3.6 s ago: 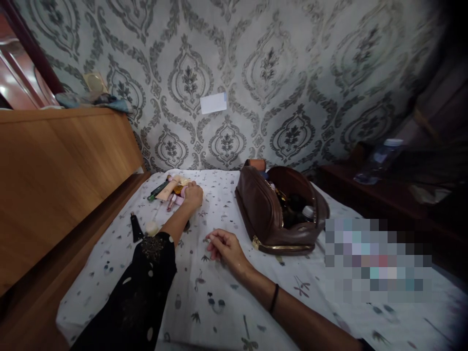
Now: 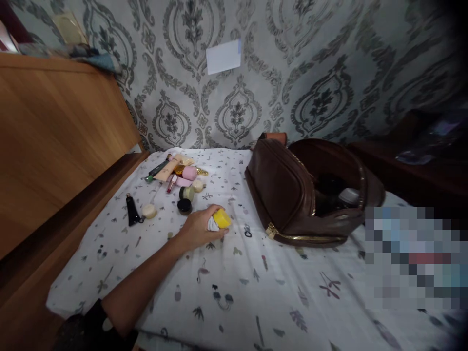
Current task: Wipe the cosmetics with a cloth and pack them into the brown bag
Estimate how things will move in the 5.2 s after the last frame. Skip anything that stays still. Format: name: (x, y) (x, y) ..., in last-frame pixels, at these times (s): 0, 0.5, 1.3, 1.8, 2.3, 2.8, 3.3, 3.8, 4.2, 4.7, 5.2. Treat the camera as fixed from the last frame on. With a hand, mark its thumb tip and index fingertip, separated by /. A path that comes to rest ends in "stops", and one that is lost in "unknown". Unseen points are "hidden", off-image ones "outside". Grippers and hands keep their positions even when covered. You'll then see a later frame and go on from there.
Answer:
small jar with yellow lid: (220, 219) (218, 218) (217, 218) (224, 223) (221, 224) (218, 225) (218, 225) (220, 226) (225, 220) (226, 227) (218, 222)
white wiping cloth: (212, 225) (211, 224) (209, 224) (216, 223) (224, 222) hidden hidden hidden (215, 224) (215, 231) (207, 217)
left hand: (226, 230)/(224, 215) (225, 230)/(222, 215) (222, 231)/(219, 212) (215, 222)/(209, 202) (220, 223)/(231, 213) (212, 212)/(219, 207) (213, 213)/(214, 219) (217, 215)/(222, 216) (226, 227)/(230, 213) (225, 227)/(230, 224) (207, 203)/(203, 213)

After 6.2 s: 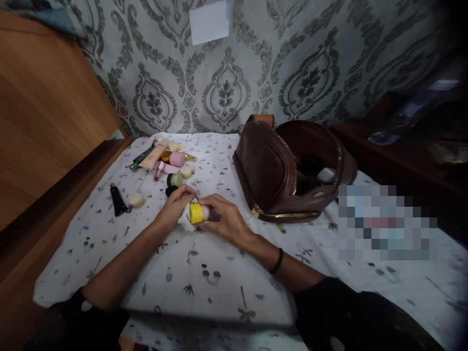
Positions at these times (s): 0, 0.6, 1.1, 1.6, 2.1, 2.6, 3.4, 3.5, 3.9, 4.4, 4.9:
small jar with yellow lid: (198, 213) (212, 195) (213, 196) (212, 201) (210, 197) (209, 205) (216, 200) (214, 201) (247, 196) (325, 169) hidden
white wiping cloth: (185, 219) (200, 210) (206, 206) (194, 202) (194, 200) (197, 213) (207, 210) (205, 213) (204, 214) (207, 217) (210, 219)
left hand: (197, 195)/(193, 194) (212, 211)/(210, 193) (206, 199)/(200, 181) (200, 192)/(201, 187) (197, 192)/(198, 187) (198, 193)/(200, 190) (206, 194)/(210, 206) (206, 194)/(207, 206) (210, 200)/(206, 205) (216, 204)/(211, 204) (224, 209)/(213, 213)
right hand: (198, 221)/(197, 206) (207, 206)/(209, 184) (213, 210)/(209, 187) (200, 215)/(205, 190) (212, 196)/(205, 194) (206, 218)/(204, 195) (212, 207)/(214, 192) (213, 207)/(213, 194) (238, 205)/(249, 184) (317, 176)/(313, 159) (307, 186)/(292, 178)

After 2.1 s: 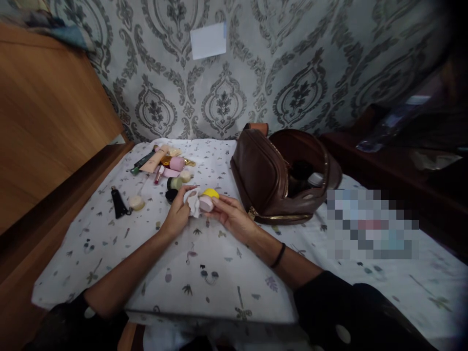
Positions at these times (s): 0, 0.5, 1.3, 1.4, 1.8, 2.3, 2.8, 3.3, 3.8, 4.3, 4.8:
small jar with yellow lid: (209, 199) (207, 207) (214, 202) (212, 203) (244, 197) (315, 173) hidden hidden hidden hidden hidden
white wiping cloth: (193, 202) (196, 215) (206, 212) (204, 214) (203, 216) (206, 218) (209, 220) stops
left hand: (196, 194)/(197, 190) (198, 196)/(199, 192) (205, 196)/(208, 209) (205, 196)/(205, 208) (209, 202)/(205, 208) (215, 206)/(209, 206) (222, 211)/(211, 215) (221, 211)/(213, 216) (224, 214)/(214, 218) (224, 214)/(215, 217) (220, 216)/(212, 219)
right hand: (211, 198)/(204, 197) (205, 219)/(203, 198) (211, 209)/(213, 195) (211, 209)/(211, 197) (235, 206)/(245, 187) (306, 180)/(303, 165) (299, 190)/(285, 182) (292, 193)/(280, 186) stops

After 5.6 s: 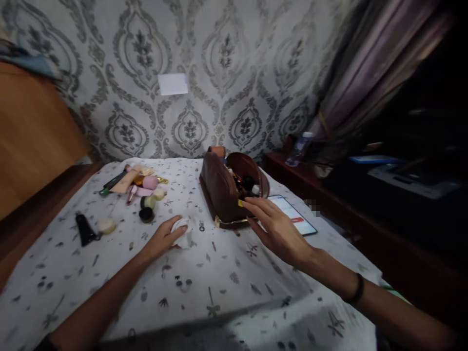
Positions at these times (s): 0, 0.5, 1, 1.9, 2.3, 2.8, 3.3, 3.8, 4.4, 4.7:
white wiping cloth: (183, 233) (166, 217) (157, 204) (144, 188) (157, 208) (154, 219) (170, 230) (165, 222) (166, 225) (169, 227)
round pink jar: (150, 181) (150, 181) (150, 181) (150, 185) (164, 197) (175, 214) (176, 228) (175, 220) (178, 217) (179, 219)
left hand: (189, 226)/(184, 230) (169, 218)/(171, 214) unknown
right hand: (249, 217)/(236, 205) (182, 210)/(175, 208) (168, 216)/(163, 216) (169, 218)/(162, 219) (170, 201)/(165, 201) (174, 230)/(176, 210) (169, 243)/(170, 222) (172, 235)/(173, 215) (172, 228)/(178, 216) (171, 233)/(175, 218)

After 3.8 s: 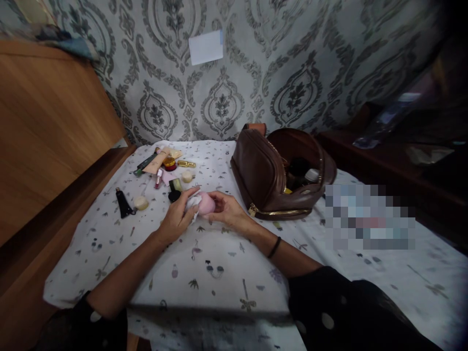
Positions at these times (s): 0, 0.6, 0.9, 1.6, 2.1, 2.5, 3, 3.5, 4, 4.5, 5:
round pink jar: (205, 204) (208, 200) (210, 204) (207, 201) (207, 200) (209, 201) (203, 205) (206, 198) (200, 209) (202, 205) (210, 196)
left hand: (197, 205)/(198, 189) (200, 209)/(205, 198) (203, 213)/(211, 197) (196, 201)/(199, 190) (197, 201)/(202, 196) (200, 207)/(205, 199) (191, 195)/(199, 194) (201, 204)/(199, 195) (189, 194)/(193, 194) (191, 203)/(196, 190) (195, 202)/(193, 193)
right hand: (202, 219)/(203, 199) (202, 212)/(209, 200) (201, 217)/(206, 202) (205, 214)/(204, 197) (203, 211)/(201, 200) (202, 212)/(202, 199) (202, 220)/(199, 197) (204, 211)/(206, 194) (206, 218)/(197, 199) (205, 213)/(199, 194) (210, 196)/(214, 191)

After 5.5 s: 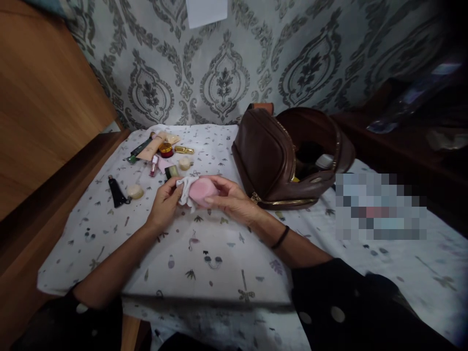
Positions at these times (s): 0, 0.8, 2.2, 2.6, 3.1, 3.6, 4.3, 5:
white wiping cloth: (186, 191) (197, 201) (187, 191) (192, 195) (185, 191) (186, 191) (190, 192) (195, 201)
round pink jar: (203, 192) (209, 193) (204, 188) (207, 190) (205, 189) (205, 186) (206, 186) (206, 182)
left hand: (187, 183)/(190, 184) (196, 196)/(203, 191) (189, 186)/(194, 178) (192, 192)/(199, 181) (187, 184)/(194, 179) (189, 184)/(194, 179) (190, 189)/(197, 177) (195, 191)/(200, 188)
right hand: (204, 200)/(201, 179) (200, 207)/(206, 187) (201, 197)/(202, 178) (203, 195)/(205, 181) (207, 190)/(203, 184) (209, 190)/(206, 177) (201, 195)/(206, 177) (213, 181)/(212, 178)

